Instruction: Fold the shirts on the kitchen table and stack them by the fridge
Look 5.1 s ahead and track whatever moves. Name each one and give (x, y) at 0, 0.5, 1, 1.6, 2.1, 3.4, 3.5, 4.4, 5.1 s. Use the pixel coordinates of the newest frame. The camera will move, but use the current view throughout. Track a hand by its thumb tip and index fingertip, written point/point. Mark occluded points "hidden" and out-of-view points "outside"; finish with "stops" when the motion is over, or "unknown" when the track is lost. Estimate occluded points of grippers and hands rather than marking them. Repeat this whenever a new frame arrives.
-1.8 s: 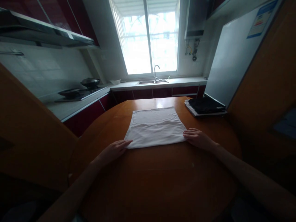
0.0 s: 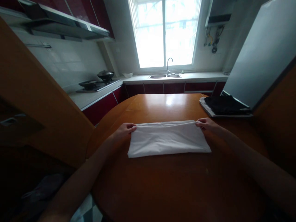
left hand: (138, 128)/(138, 127) (140, 123)/(139, 124) (141, 123)/(139, 123) (141, 121)/(141, 118) (158, 133)/(158, 125) (158, 132)/(158, 124) (153, 129)/(152, 122) (140, 124)/(138, 122) (143, 124)/(140, 124)
right hand: (195, 124)/(197, 126) (192, 121)/(192, 122) (192, 120)/(192, 121) (191, 118)/(191, 117) (172, 132)/(174, 124) (175, 128)/(177, 121) (180, 125)/(182, 119) (172, 130)/(171, 125) (165, 134)/(161, 134)

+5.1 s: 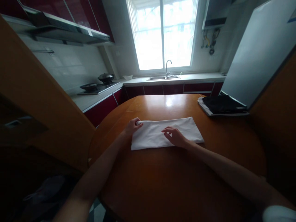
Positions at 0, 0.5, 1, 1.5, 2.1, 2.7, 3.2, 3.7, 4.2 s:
white shirt: (166, 133) (174, 132) (175, 133) (176, 131) (177, 129) (182, 128) stops
left hand: (143, 124)/(140, 124) (162, 131)/(158, 132) (157, 126)/(167, 129) (169, 148)/(172, 138) (177, 142)/(182, 138) (197, 137)/(199, 135) (199, 136)/(200, 134) (200, 141)/(201, 139) (187, 131)/(192, 131)
right hand: (164, 133)/(161, 133) (160, 137)/(158, 136) (165, 130)/(164, 131) (178, 121)/(178, 122) (180, 119)/(180, 121) (189, 115)/(191, 117) stops

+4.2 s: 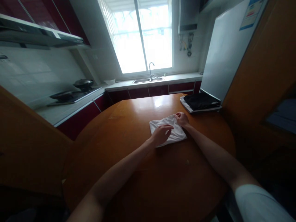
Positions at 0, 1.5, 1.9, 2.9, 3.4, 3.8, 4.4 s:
left hand: (171, 131)/(176, 130) (166, 131)/(165, 123) (165, 130)/(166, 125) (150, 141)/(158, 136) (156, 129)/(160, 128) (165, 130)/(164, 123) (164, 130)/(163, 123)
right hand: (174, 116)/(175, 116) (177, 116)/(178, 112) (168, 124)/(169, 118) (169, 125)/(171, 119) (168, 125)/(171, 119) (168, 124)/(170, 118) (166, 130)/(165, 123)

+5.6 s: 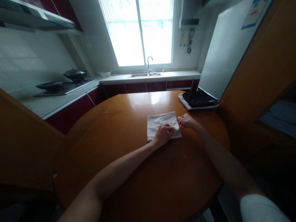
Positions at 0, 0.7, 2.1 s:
left hand: (174, 130)/(175, 133) (178, 137)/(181, 136) (182, 149)/(186, 146)
right hand: (176, 119)/(178, 123) (174, 125)/(175, 119) (173, 119)/(174, 118)

